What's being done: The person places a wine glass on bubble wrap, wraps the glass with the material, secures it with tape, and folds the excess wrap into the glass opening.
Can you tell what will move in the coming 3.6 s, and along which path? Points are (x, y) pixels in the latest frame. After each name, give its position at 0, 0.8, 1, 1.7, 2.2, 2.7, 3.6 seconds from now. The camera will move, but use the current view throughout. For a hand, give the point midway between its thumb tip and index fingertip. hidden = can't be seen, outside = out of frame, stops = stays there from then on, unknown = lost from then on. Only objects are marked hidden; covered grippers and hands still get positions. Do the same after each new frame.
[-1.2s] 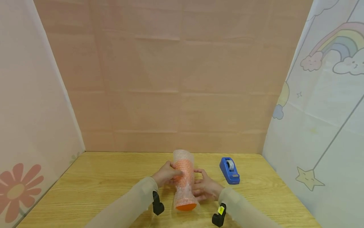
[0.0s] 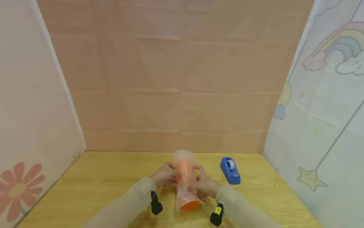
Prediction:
left hand: (180, 174) (187, 174) (188, 175) (186, 177) stops

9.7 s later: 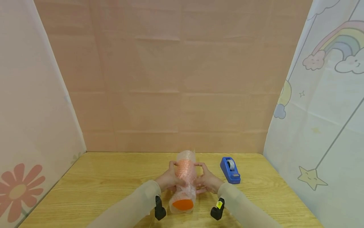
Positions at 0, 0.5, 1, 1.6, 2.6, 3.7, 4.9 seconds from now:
right hand: (196, 176) (196, 176) (206, 169) (243, 173) (241, 178) (238, 173) (238, 173)

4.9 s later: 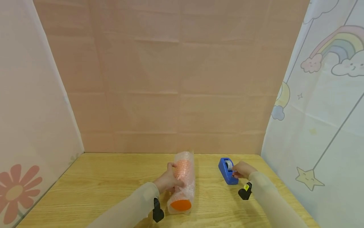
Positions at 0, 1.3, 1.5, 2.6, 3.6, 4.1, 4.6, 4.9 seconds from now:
piece of clear tape: (231, 168) (233, 174) (233, 174) (234, 177) (237, 185) (206, 174) (196, 165) (195, 164)
right hand: (237, 173) (240, 182) (241, 183) (239, 184) (242, 192) (210, 180) (198, 168) (197, 169)

